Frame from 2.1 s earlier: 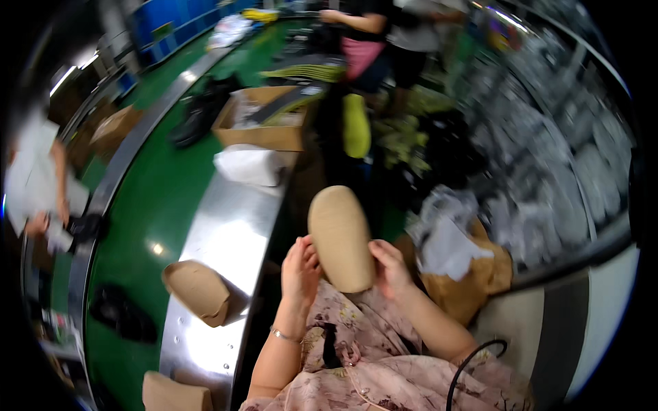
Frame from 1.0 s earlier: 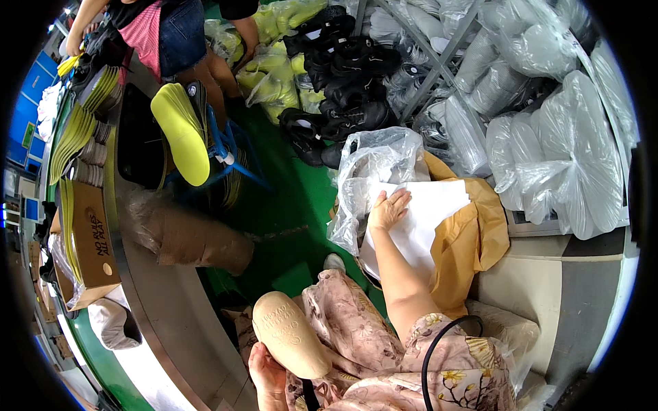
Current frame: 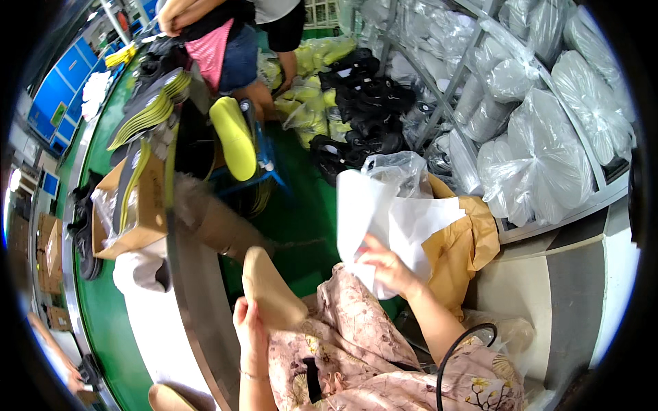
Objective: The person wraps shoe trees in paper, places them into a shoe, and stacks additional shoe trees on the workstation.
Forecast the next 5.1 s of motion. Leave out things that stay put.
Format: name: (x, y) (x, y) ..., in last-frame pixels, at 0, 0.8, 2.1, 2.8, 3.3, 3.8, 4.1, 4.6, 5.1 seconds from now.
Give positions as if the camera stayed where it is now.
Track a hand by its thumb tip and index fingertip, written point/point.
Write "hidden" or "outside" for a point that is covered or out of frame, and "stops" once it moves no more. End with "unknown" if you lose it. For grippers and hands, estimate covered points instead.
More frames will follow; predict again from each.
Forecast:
tan cardboard shoe tree: (270, 291) (247, 328) (224, 335) (264, 354) (228, 350) (250, 356) (252, 365) (244, 373) (248, 374)
white tissue paper sheet: (367, 226) (310, 348) (266, 361) (291, 360) (244, 353) (270, 368) (269, 375) (261, 384) (261, 380)
left hand: (254, 302)/(255, 304) (264, 354)/(265, 350) (271, 394)/(240, 381) (262, 365)/(238, 347) (228, 363)/(225, 346) (235, 366)/(247, 347) (228, 373)/(250, 348) (226, 384)/(235, 367) (223, 393)/(245, 360)
right hand: (365, 266)/(358, 261) (284, 342)/(284, 309) (236, 338)/(224, 300) (215, 310)/(234, 312) (263, 342)/(266, 334) (257, 342)/(257, 343) (253, 356)/(250, 356) (261, 360)/(251, 364) (265, 354)/(252, 359)

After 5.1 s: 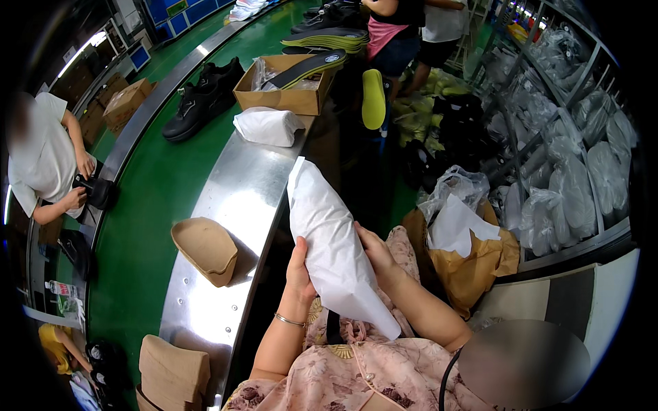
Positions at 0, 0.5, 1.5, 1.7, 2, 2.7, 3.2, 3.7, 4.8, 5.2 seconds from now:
tan cardboard shoe tree: (327, 236) (333, 235) (326, 215) (323, 214) (315, 212) (297, 217) (302, 215) (326, 224) (354, 220) (355, 217)
white tissue paper sheet: (333, 248) (345, 249) (326, 215) (323, 214) (315, 212) (297, 217) (302, 215) (326, 224) (354, 220) (355, 217)
white tissue paper sheet: hidden hidden hidden hidden hidden hidden hidden (463, 223) (456, 244) (456, 242)
left hand: (300, 236)/(328, 227) (312, 236)/(331, 224) (290, 206)/(311, 195) (289, 211)/(311, 197) (284, 213)/(305, 193) (267, 216)/(302, 191) (272, 214)/(305, 191) (309, 217)/(331, 211) (347, 219)/(348, 220) (348, 216)/(351, 217)
right hand: (355, 224)/(337, 227) (354, 212)/(348, 208) (361, 237)/(366, 213) (357, 235)/(363, 222) (350, 233)/(343, 231) (347, 240)/(357, 221) (352, 242)/(351, 231) (438, 227)/(436, 224) (446, 223)/(450, 224) (453, 228)/(455, 230)

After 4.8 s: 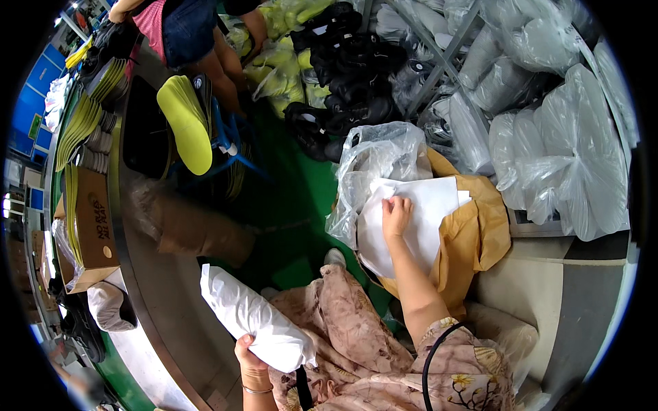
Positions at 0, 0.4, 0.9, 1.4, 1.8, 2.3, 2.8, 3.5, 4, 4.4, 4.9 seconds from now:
tan cardboard shoe tree: (259, 321) (257, 319) (250, 314) (206, 331) (221, 362) (219, 406) outside outside outside outside outside
white tissue paper sheet: (259, 321) (257, 319) (250, 314) (183, 315) hidden hidden hidden hidden hidden hidden hidden
white tissue paper sheet: (411, 221) (410, 224) (402, 160) (228, 388) outside outside outside outside outside outside outside
left hand: (247, 340)/(256, 315) (245, 338)/(256, 314) (249, 339)/(253, 315) (230, 360)/(230, 328) (237, 369)/(231, 346) outside/(212, 378) outside/(227, 397) outside/(182, 402) outside/(189, 401) outside/(188, 400) outside
right hand: (385, 201)/(391, 201) (397, 207)/(401, 208) (401, 216)/(396, 196) (268, 410)/outside (224, 394)/(196, 392) outside/(175, 376) outside/(165, 373) outside (216, 406)/(204, 400) outside/(202, 403) (203, 410)/(184, 374)

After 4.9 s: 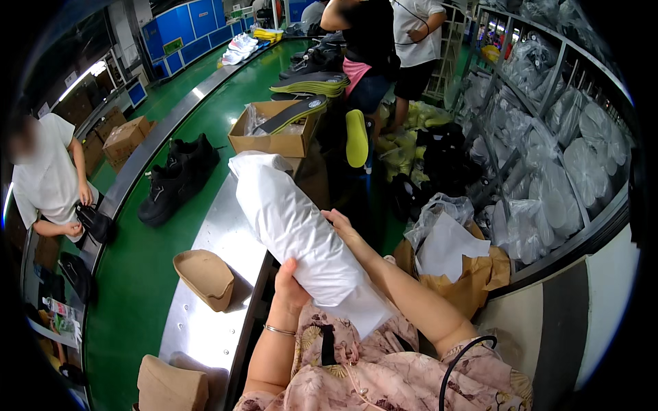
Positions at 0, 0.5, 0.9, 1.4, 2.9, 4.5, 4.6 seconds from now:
tan cardboard shoe tree: (298, 234) (291, 228) (284, 231) (276, 230) (202, 151) (149, 177) (149, 180)
white tissue paper sheet: (304, 241) (291, 228) (284, 231) (276, 230) (202, 151) (149, 177) (149, 180)
black sneaker: (168, 191) (168, 191) (168, 191) (168, 191) (168, 191) (154, 219) (154, 220)
left hand: (290, 257)/(310, 233) (273, 228)/(296, 214) (262, 228)/(285, 208) (264, 235)/(285, 215) (184, 173)/(194, 184) (157, 210)/(143, 211) (158, 212)/(144, 212)
right hand: (327, 226)/(323, 211) (328, 256)/(342, 224) (336, 251)/(329, 250) (327, 245)/(327, 229) (238, 161)/(219, 129) (178, 181)/(159, 174) (177, 184)/(158, 177)

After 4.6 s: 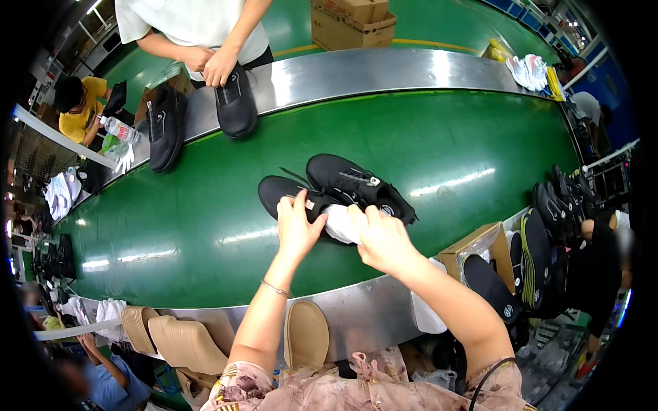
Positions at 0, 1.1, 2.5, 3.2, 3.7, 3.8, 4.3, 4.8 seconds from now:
tan cardboard shoe tree: (341, 223) hidden (284, 216) stops
white tissue paper sheet: (341, 223) hidden (284, 216) stops
white paper-wrapped shoe tree: (428, 306) (428, 306) (427, 294) (397, 267) (353, 207) (346, 205) (337, 203) (330, 204)
black sneaker: (359, 187) (359, 187) (359, 187) (359, 187) (319, 189) (327, 192) (316, 189) (314, 189)
black sneaker: (303, 207) (286, 207) (275, 208) stops
left hand: (317, 213)/(300, 191) (299, 211)/(294, 199) (410, 307)/(393, 292) (375, 239)/(365, 234) (340, 184)/(332, 183) (337, 184)/(330, 184) (329, 185)/(325, 182) (327, 188)/(324, 184)
right hand: (366, 242)/(356, 210) (317, 222)/(317, 213) (412, 323)/(438, 310) (403, 287)/(428, 269) (364, 228)/(368, 209) (346, 223)/(354, 205) (341, 225)/(350, 201) (338, 218)/(341, 202)

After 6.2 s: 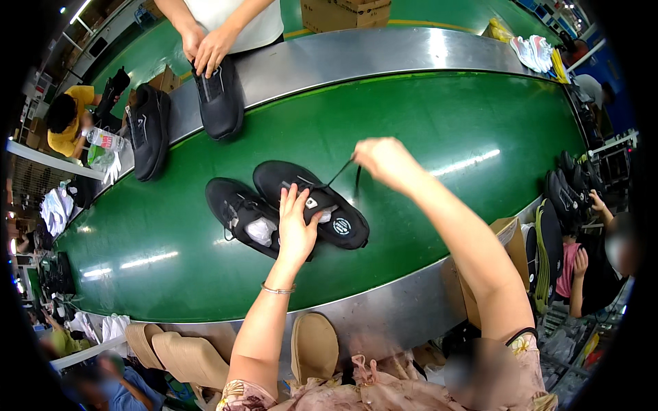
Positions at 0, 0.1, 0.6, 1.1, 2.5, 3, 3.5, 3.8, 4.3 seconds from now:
tan cardboard shoe tree: (315, 347) (315, 347) (315, 347) (315, 347) (315, 347) (305, 346) (330, 347) (310, 339) (309, 337)
black sneaker: (311, 203) (312, 201) (295, 202) (287, 205) (287, 205) (287, 205) (287, 205) (287, 205) hidden
left hand: (318, 214)/(306, 190) (318, 210)/(310, 185) (283, 207)/(275, 178) (287, 288)/(275, 266) unknown
right hand: (352, 170)/(358, 166) (352, 151)/(355, 146) (347, 267)/(348, 248) (502, 316)/(501, 304) outside (303, 351)/(313, 343) (349, 350)/(338, 342) (410, 370)/(414, 362) (404, 373)/(406, 371)

